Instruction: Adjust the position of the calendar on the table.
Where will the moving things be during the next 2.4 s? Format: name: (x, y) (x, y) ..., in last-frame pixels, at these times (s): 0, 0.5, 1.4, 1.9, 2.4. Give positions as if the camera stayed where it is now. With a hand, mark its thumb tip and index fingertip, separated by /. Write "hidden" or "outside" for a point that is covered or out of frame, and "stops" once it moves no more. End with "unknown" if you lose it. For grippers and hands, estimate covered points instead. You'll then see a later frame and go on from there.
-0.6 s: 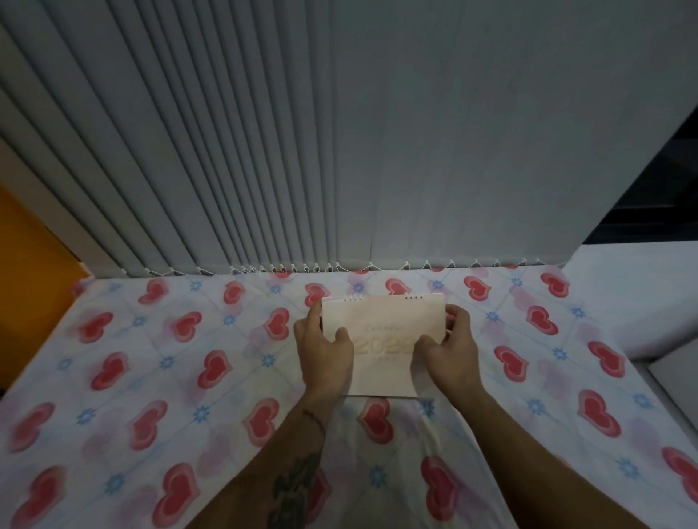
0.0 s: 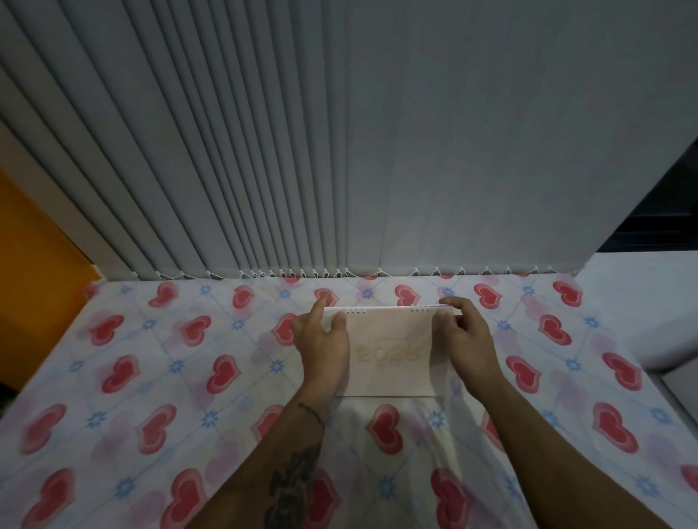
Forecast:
beige spiral-bound desk calendar: (388, 351) (389, 352) (379, 274) (380, 280) (380, 281)
left hand: (334, 308)/(328, 290) (330, 306)/(335, 296) (330, 253)/(337, 240) (337, 265)/(343, 247) (332, 270)/(330, 248)
right hand: (442, 308)/(439, 302) (445, 308)/(436, 305) (423, 244)/(420, 237) (410, 261)/(416, 243) (419, 262)/(430, 233)

